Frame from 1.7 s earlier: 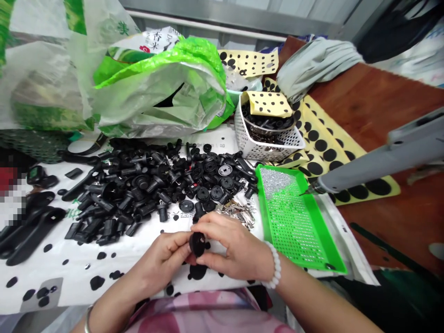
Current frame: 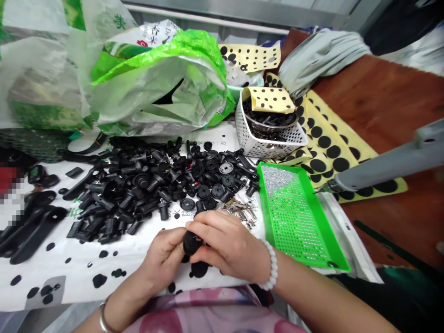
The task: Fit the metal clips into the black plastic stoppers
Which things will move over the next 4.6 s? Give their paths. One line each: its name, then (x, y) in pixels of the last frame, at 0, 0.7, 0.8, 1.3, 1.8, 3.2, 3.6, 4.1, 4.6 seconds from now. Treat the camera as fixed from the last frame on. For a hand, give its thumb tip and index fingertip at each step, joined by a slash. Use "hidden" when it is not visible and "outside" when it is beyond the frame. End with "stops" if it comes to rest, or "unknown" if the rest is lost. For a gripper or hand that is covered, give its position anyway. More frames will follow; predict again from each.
black plastic stopper disc with metal clip: (191, 241) (189, 242) (189, 241) (190, 241) (184, 236) (196, 241) (187, 245) (178, 263) (183, 259)
black plastic cylindrical sleeve: hidden hidden hidden hidden hidden hidden (144, 244) (166, 260) (173, 254)
left hand: (191, 238)/(192, 252) (189, 239)/(195, 251) (188, 239)/(193, 251) (184, 237)/(195, 240) (189, 234)/(192, 245) (133, 233)/(128, 225) (135, 255)/(138, 241) (158, 265)/(169, 249) (168, 252)/(183, 247)
right hand: (189, 264)/(186, 230) (190, 253)/(186, 235) (184, 260)/(183, 230) (189, 260)/(181, 234) (174, 256)/(176, 225) (204, 243)/(197, 237) (196, 244)/(189, 237) (191, 269)/(181, 269) (192, 265)/(181, 264)

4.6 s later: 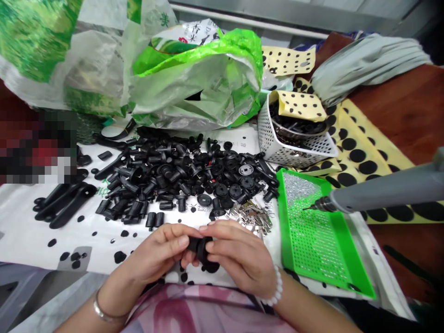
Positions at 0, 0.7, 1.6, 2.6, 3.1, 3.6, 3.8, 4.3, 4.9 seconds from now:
black plastic stopper disc with metal clip: (204, 250) (208, 246) (219, 239) (211, 233) hidden hidden hidden hidden hidden
black plastic cylindrical sleeve: (193, 244) (200, 242) (207, 236) (204, 234) hidden hidden hidden hidden hidden
small metal clip: hidden hidden hidden hidden hidden hidden (253, 219) (247, 230) (267, 229)
left hand: (190, 242)/(202, 240) (202, 238)/(203, 237) (211, 238)/(210, 232) (201, 230)/(206, 228) unknown
right hand: (215, 257)/(206, 254) (207, 262)/(205, 227) (205, 263)/(214, 242) (206, 241)/(206, 241) (251, 210)/(246, 208) (254, 202)/(248, 204) (260, 208)/(253, 211) (250, 236)/(244, 240) (270, 235)/(261, 232)

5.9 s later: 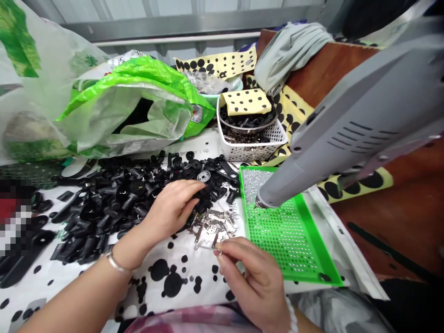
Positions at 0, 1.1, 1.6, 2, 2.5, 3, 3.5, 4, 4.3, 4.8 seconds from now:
black plastic stopper disc: hidden (189, 231) (189, 240) (189, 244) (182, 251) (180, 255) (183, 246) (176, 254) (171, 255) (161, 245)
small metal clip: (210, 248) (200, 240) (194, 239) (192, 243) (185, 248) (183, 250) (181, 251) (180, 252) (176, 253) (161, 243)
left hand: (196, 201)/(204, 189) (190, 239)/(196, 217) (187, 247)/(195, 227) (188, 250)/(194, 231) (180, 261)/(195, 231) (178, 254)/(194, 251) (178, 249)/(186, 256) (174, 248)/(187, 251) (172, 251)/(183, 250) (165, 245)/(174, 249)
right hand: (223, 258)/(215, 251) (212, 247)/(201, 240) (196, 249)/(190, 246) (197, 249)/(187, 247) (189, 252)/(183, 253) (175, 273)/(173, 239) (175, 263)/(174, 234) (163, 273)/(171, 237) (157, 275)/(167, 237) (146, 269)/(159, 231)

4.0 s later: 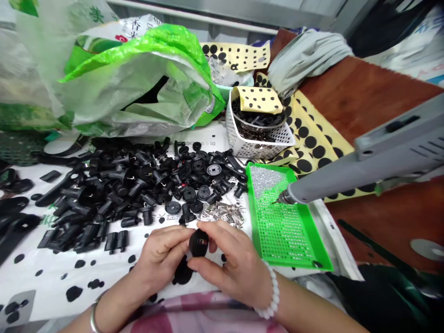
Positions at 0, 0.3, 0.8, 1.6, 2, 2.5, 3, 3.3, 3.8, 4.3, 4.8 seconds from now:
black plastic stopper disc: (198, 243) (195, 244) (180, 234) (187, 236) (187, 235) (195, 242) (191, 245) (187, 255) (180, 255) (178, 257) (176, 256)
black plastic cylindrical sleeve: (111, 241) (111, 241) (111, 241) (111, 241) (111, 241) (113, 247) (115, 253) (165, 260) (169, 256) (167, 256) (165, 256)
small metal clip: (203, 241) (200, 242) (180, 232) (193, 228) (191, 236) (188, 246) (182, 251) (176, 255) (190, 247) (187, 254) (184, 253)
left hand: (193, 237)/(206, 240) (191, 240)/(204, 240) (185, 234)/(192, 239) (191, 234)/(198, 242) (164, 242)/(175, 228) (99, 258)/(121, 235) (110, 263)/(123, 243) (159, 261)/(176, 255) (166, 242)/(179, 220) (163, 233)/(179, 216) (161, 239)/(177, 217)
right hand: (192, 262)/(196, 226) (187, 263)/(193, 226) (181, 258)/(189, 220) (192, 235)/(181, 226) (194, 232)/(190, 231) (201, 236)/(198, 236) (196, 240)/(193, 241) (195, 251)/(189, 246) (191, 252)/(179, 250) (193, 256)/(180, 253) (188, 254)/(179, 254)

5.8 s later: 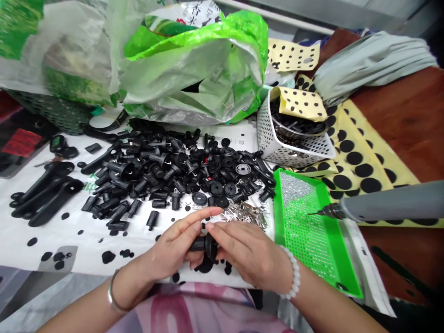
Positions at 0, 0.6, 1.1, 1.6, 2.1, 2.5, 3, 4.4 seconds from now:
black plastic stopper disc: (210, 246) (214, 245) (211, 236) (213, 228) (219, 243) (215, 231) (216, 235) (218, 234)
black plastic cylindrical sleeve: (198, 244) (201, 243) (200, 237) (200, 227) (207, 243) (206, 231) stops
left hand: (204, 221)/(217, 210) (209, 220)/(220, 217) (198, 217)/(204, 197) (201, 229)/(203, 219) (208, 243)/(208, 235) (206, 236)/(206, 232) (205, 237)/(206, 229) (210, 239)/(210, 230)
right hand: (220, 252)/(205, 228) (218, 261)/(206, 231) (209, 255)/(202, 218) (220, 243)/(218, 213) (228, 244)/(218, 241) (223, 248)/(212, 223) (207, 263)/(216, 223) (219, 251)/(217, 220)

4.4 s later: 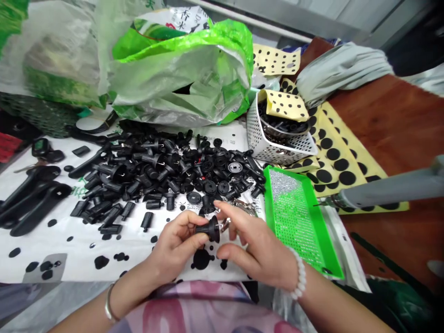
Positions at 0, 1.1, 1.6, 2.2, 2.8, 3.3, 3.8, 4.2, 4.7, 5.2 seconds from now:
black plastic stopper disc: (235, 167) (235, 167) (235, 167) (235, 167) (228, 179) (219, 191) (218, 221) (218, 228) (220, 219) (221, 225)
small metal clip: hidden hidden hidden (215, 225) (233, 222) (254, 230) (235, 222) (233, 224) (235, 217) (236, 219)
right hand: (215, 244)/(212, 216) (219, 246)/(210, 228) (226, 240)/(222, 225) (228, 228)/(223, 232) (239, 224)/(235, 226) (258, 221)/(253, 213) (246, 230)/(237, 223) (249, 235)/(230, 237) (257, 227)/(242, 220) (252, 237)/(231, 232)

